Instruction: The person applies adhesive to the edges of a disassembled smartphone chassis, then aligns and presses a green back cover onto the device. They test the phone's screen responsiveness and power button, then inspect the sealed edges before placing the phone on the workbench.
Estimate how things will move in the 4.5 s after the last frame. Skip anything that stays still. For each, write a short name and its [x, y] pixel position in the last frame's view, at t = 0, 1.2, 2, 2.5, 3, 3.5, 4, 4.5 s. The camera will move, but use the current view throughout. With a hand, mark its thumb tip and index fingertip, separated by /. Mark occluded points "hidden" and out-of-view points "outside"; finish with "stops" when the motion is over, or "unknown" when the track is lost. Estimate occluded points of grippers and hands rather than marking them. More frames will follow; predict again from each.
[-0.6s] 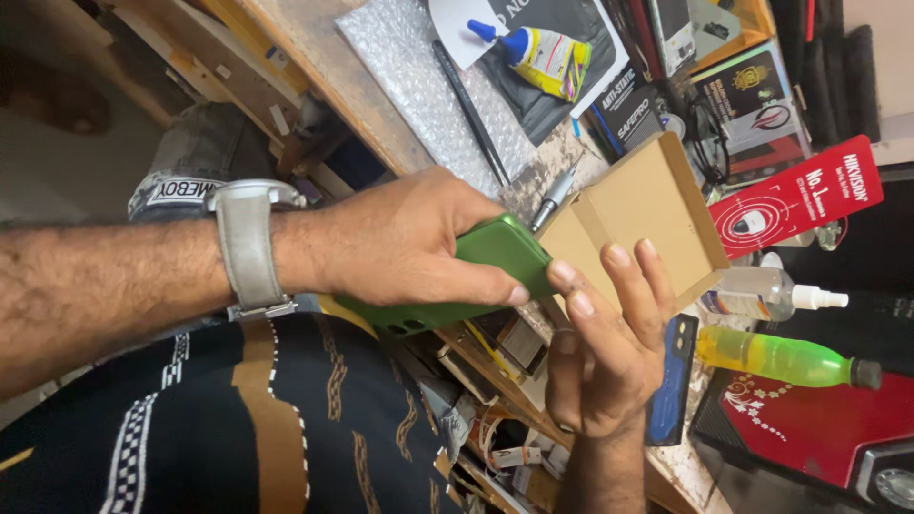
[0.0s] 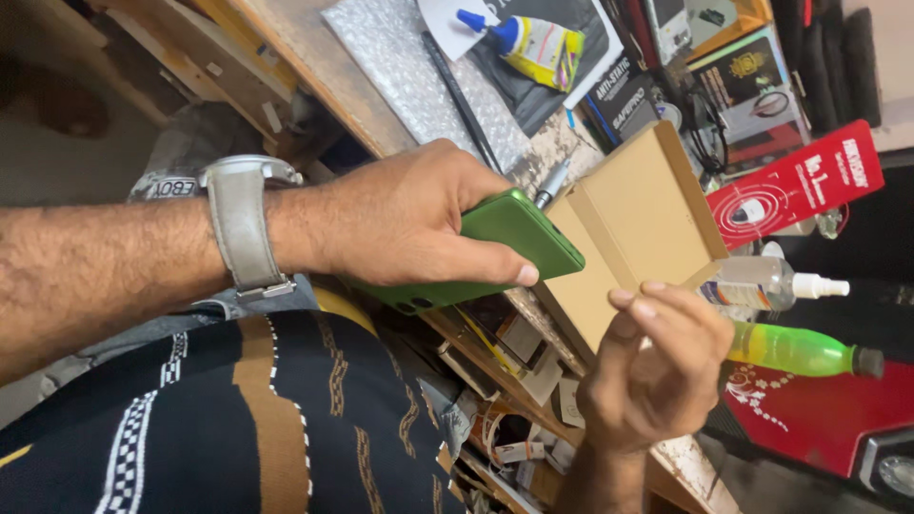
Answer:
green smartphone: [478, 257] [472, 255] [486, 257] [522, 262] [563, 271] [583, 275] [586, 275] [560, 296]
left hand: [517, 281]/[512, 267] [504, 280]/[504, 267] [513, 289]/[507, 282] [525, 290]/[517, 272] [544, 275]/[532, 262] [528, 274]/[540, 249] [514, 265]/[530, 240] [524, 214]/[544, 191]
right hand: [621, 296]/[637, 294] [608, 260]/[629, 239] [549, 275]/[572, 243] [587, 261]/[602, 251] [564, 266]/[593, 263] [623, 290]/[648, 280] [654, 303]/[665, 296] [533, 392]/[588, 410]

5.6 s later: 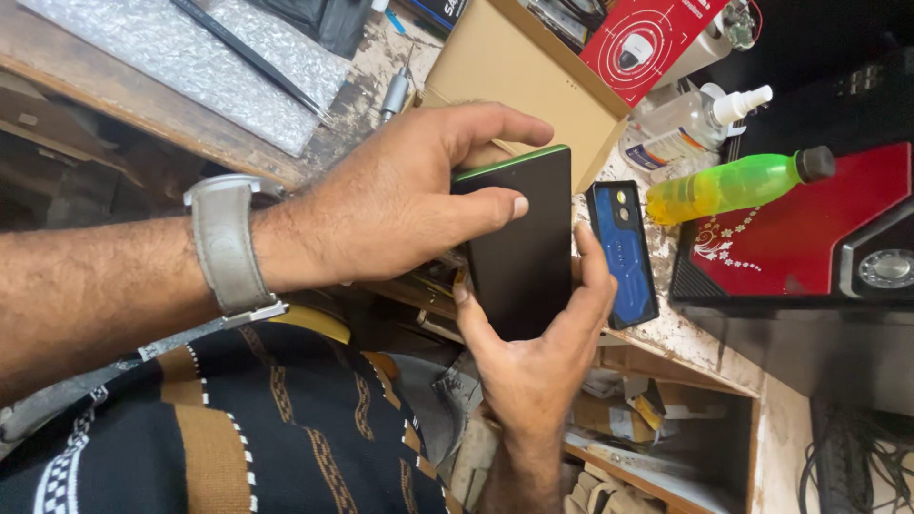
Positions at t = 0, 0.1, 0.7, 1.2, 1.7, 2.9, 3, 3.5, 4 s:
green smartphone: [518, 243] [530, 245] [542, 251] [550, 277] [549, 294] [537, 333] [537, 333] [539, 323] [543, 328]
left hand: [513, 207]/[548, 137] [529, 213]/[557, 141] [513, 235]/[551, 176] [529, 260]/[561, 202] [518, 278]/[557, 223] [513, 319]/[539, 264] [512, 319]/[536, 258] [513, 305]/[530, 239] [527, 311]/[540, 238]
right hand: [465, 289]/[581, 225] [474, 287]/[601, 228] [485, 290]/[601, 235] [493, 311]/[606, 261] [492, 327]/[603, 279] [481, 367]/[579, 313] [480, 366]/[580, 313] [484, 357]/[586, 305] [492, 370]/[594, 307]

